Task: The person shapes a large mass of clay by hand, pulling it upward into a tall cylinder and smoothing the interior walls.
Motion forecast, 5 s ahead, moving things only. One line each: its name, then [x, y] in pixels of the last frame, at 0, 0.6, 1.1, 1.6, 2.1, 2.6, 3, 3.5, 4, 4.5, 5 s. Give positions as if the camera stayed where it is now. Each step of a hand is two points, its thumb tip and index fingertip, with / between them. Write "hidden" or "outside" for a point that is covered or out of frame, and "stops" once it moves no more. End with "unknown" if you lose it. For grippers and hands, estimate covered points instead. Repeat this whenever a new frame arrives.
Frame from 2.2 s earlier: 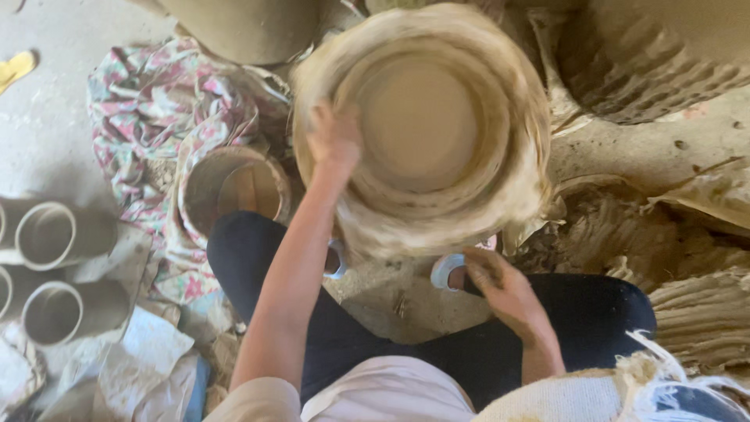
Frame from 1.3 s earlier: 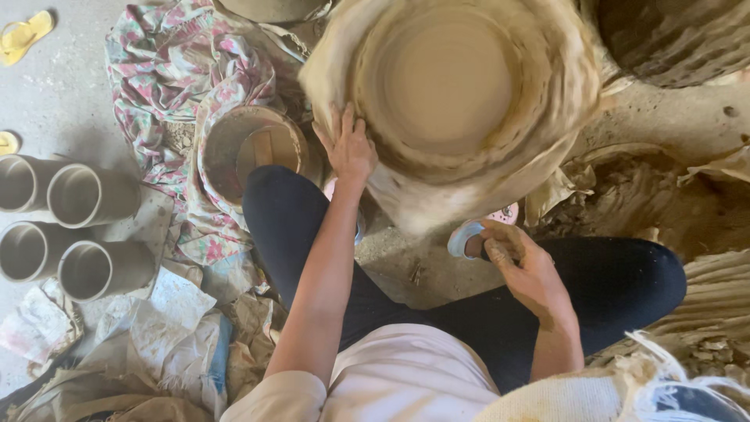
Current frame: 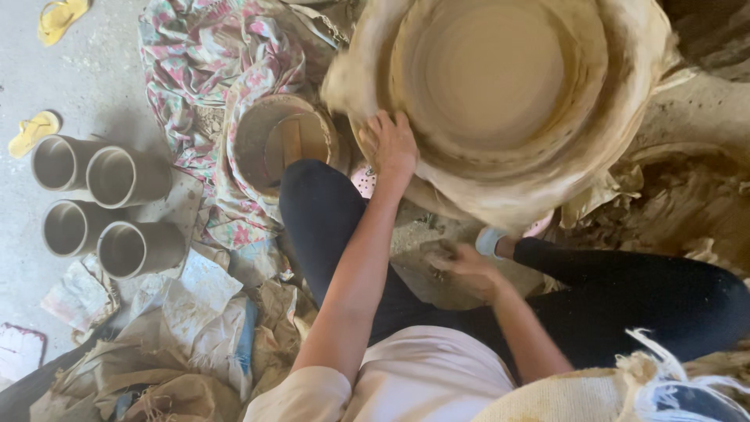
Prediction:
cloth-covered pottery wheel with round clay pot base: [495, 68] [497, 74] [491, 74] [495, 68] [496, 74] [500, 64] [482, 64] [539, 89] [451, 76] [451, 76] [433, 72]
left hand: [402, 135]/[400, 118] [405, 126]/[403, 121] [403, 130]/[402, 126] [405, 136]/[404, 130] [413, 135]/[413, 129] [420, 159]/[423, 140] [441, 288]/[477, 261] [417, 324]/[478, 257] [207, 155]/[195, 122] [269, 128]/[277, 134] [315, 141]/[316, 152]
right hand: [444, 237]/[438, 235] [676, 77]/[685, 75] [483, 214]/[500, 214] [682, 49]/[691, 76] [469, 216]/[478, 216] [472, 202]/[472, 180] [481, 271]/[466, 260] [706, 248]/[688, 235] outside outside [622, 146]/[625, 145]

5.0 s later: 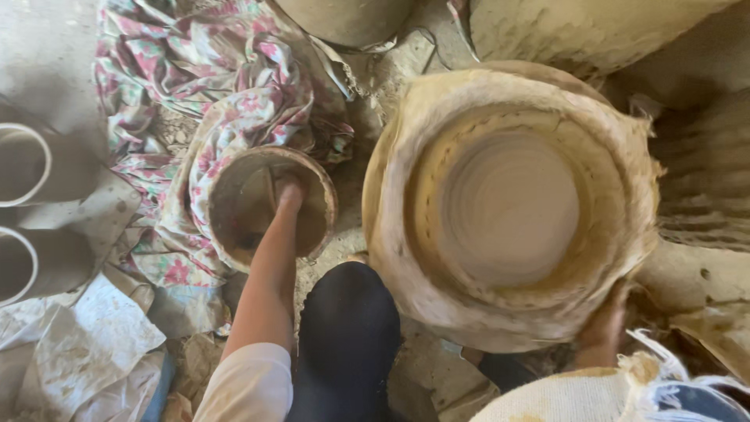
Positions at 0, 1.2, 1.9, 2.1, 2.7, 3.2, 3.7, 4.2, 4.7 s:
cloth-covered pottery wheel with round clay pot base: [510, 209] [520, 214] [512, 197] [513, 199] [553, 224] [508, 237] [514, 239] [520, 226] [525, 220]
small muddy sponge: hidden [424, 190] [431, 192] [430, 196] hidden hidden [472, 124] [448, 125] [439, 138]
left hand: [307, 178]/[303, 189] [436, 185]/[432, 201] [442, 186]/[439, 204] [441, 187]/[439, 200] [519, 281]/[528, 257] [585, 222]/[596, 195] [483, 129]/[469, 119] [450, 142]/[450, 118] [446, 146]/[444, 124]
right hand: [612, 302]/[606, 295] [432, 360]/[432, 338] [478, 366]/[472, 342] [484, 368]/[477, 344] [499, 378]/[491, 353] [612, 376]/[599, 350] [661, 233]/[633, 240] [463, 389]/[446, 369] [640, 244]/[621, 254]

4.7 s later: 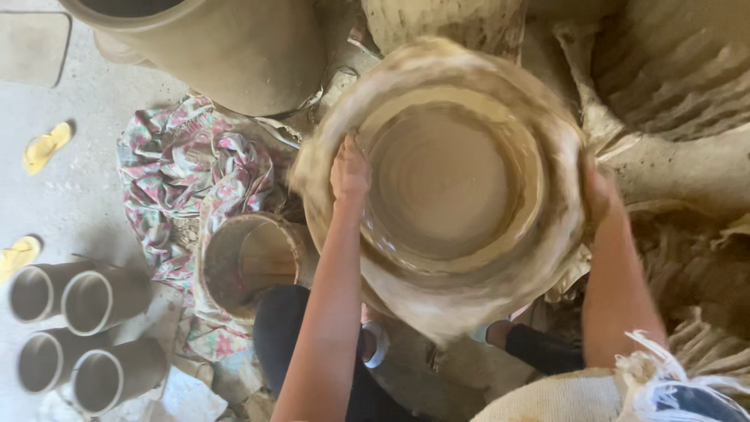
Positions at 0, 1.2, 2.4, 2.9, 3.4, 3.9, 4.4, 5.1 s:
small muddy sponge: [350, 141] [345, 140] [355, 143] [353, 147] [353, 151] [352, 159] stops
left hand: [357, 145]/[352, 128] [356, 144]/[347, 133] [362, 136]/[350, 151] [366, 157]/[348, 125] [366, 156]/[344, 128] [364, 161]/[347, 132] stops
right hand: [593, 149]/[596, 168] [530, 279]/[517, 268] [436, 332]/[434, 328] [597, 108]/[605, 109] [437, 340]/[428, 322] [571, 217]/[559, 216] [546, 209]/[548, 200] [422, 354]/[418, 347]

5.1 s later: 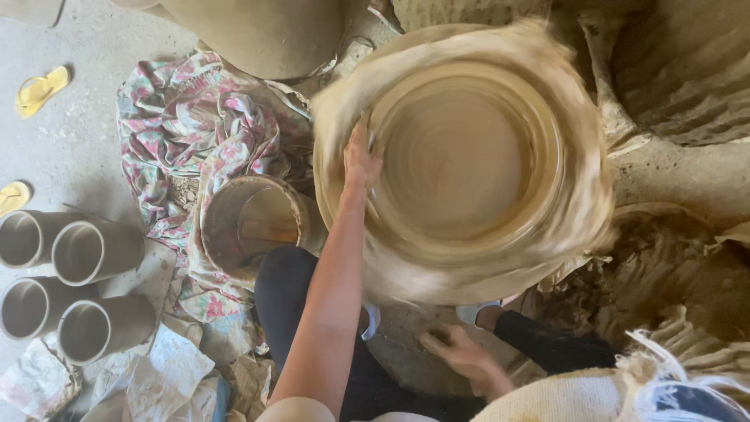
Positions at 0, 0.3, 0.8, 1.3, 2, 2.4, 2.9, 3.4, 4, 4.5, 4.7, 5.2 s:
cloth-covered pottery wheel with round clay pot base: [459, 159] [453, 162] [458, 161] [460, 163] [454, 159] [456, 153] [456, 158] [457, 159] [455, 146] [461, 147] [467, 150] [464, 138]
small muddy sponge: [370, 134] [369, 136] [372, 132] [371, 133] [364, 136] [364, 136] [365, 139] [365, 143] [385, 132] [387, 133] [387, 140] [389, 145]
left hand: [378, 141]/[364, 111] [380, 147]/[362, 113] [381, 144]/[364, 112] [383, 148]/[364, 113] [377, 149]/[350, 111] [377, 152]/[349, 109] [379, 155]/[349, 110] [382, 158]/[352, 113] [383, 151]/[413, 121] [396, 157]/[411, 125] [403, 162]/[409, 128] [409, 168]/[404, 139]
right hand: [424, 330]/[419, 325] [596, 152]/[598, 150] [519, 280]/[511, 281] [622, 123]/[633, 120] [561, 191]/[573, 183] [531, 257]/[537, 254] [605, 148]/[611, 133] [436, 307]/[442, 300] [428, 326]/[434, 304] [440, 322]/[442, 301] [442, 322]/[447, 301] [445, 319]/[446, 302]

